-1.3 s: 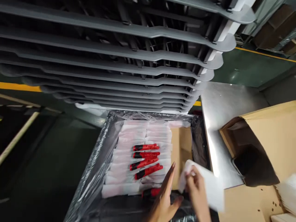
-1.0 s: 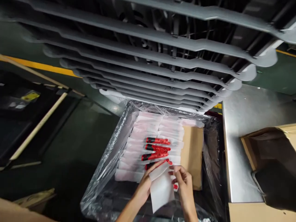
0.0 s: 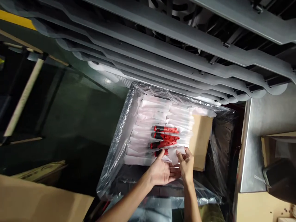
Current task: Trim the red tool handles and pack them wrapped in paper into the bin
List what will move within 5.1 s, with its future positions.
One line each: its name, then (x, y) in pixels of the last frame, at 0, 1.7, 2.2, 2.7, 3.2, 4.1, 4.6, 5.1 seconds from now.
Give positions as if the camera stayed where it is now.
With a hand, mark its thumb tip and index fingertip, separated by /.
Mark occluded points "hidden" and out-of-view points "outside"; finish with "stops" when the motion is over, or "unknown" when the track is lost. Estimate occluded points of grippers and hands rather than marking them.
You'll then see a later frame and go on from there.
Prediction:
red and black tool handle: hidden (199, 146) (199, 148) (205, 170) (206, 175) (212, 177) (210, 172) hidden
white paper sleeve: (175, 155) (176, 139) (186, 138) (202, 152) (212, 141) (208, 156) (208, 161) (207, 158)
left hand: (167, 148)/(181, 163) (177, 139)/(178, 135) (185, 139)/(186, 134) (204, 145)/(202, 145) (212, 147)/(207, 152) (213, 163)/(208, 166) (208, 162)/(211, 171) (207, 158)/(204, 158)
right hand: (177, 150)/(178, 152) (197, 148)/(202, 148) (196, 156)/(199, 156) (203, 194)/(202, 184) (210, 192)/(207, 179) (216, 179)/(223, 174) (221, 175)/(216, 176) (224, 178)/(219, 168)

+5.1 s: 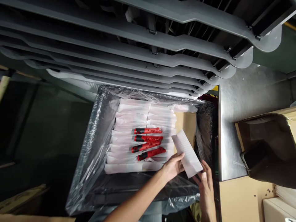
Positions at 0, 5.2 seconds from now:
red and black tool handle: (151, 154) (196, 198)
white paper sleeve: (187, 154) (188, 114)
left hand: (186, 153)/(185, 154) (195, 151)/(193, 154)
right hand: (201, 170)/(200, 161) (190, 212)/(179, 203)

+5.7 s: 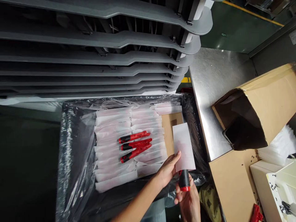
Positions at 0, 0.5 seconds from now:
white paper sleeve: (184, 147) (181, 152)
right hand: (191, 180)/(182, 174) (190, 173)/(187, 172)

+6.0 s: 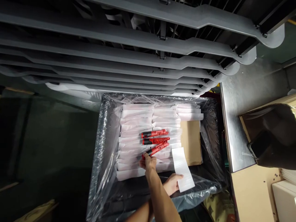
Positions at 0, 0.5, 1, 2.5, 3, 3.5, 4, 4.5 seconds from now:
red and black tool handle: (155, 150) (207, 187) (233, 195) hidden hidden (209, 167) (208, 165) (200, 167)
white paper sleeve: (183, 169) (193, 157) (200, 153) (184, 145) (188, 141) (192, 163) (182, 139) (173, 121)
left hand: (185, 172)/(186, 174) (193, 160)/(195, 162) (207, 164)/(204, 162) (194, 157)/(192, 155) (197, 155)/(195, 151) (197, 169)/(196, 169) (189, 161)/(189, 162) (171, 130)/(168, 117)
right hand: (145, 151)/(142, 156) (207, 212)/(198, 202) (220, 201)/(213, 189) unknown

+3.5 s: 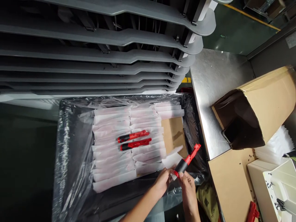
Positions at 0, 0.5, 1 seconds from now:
red and black tool handle: (186, 162) (185, 160) (179, 163)
white paper sleeve: (173, 160) (161, 138) (152, 121)
left hand: (177, 166)/(176, 166) (170, 160)/(170, 160) (151, 131)/(146, 118)
right hand: (180, 173)/(173, 172) (177, 170)/(171, 168) (173, 175)/(170, 174)

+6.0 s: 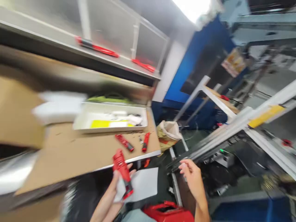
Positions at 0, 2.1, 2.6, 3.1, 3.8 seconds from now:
red and black tool handle: (123, 173) hidden hidden outside outside
white paper sleeve: (140, 184) outside outside outside outside
left hand: (123, 174)/(129, 167) outside outside outside outside

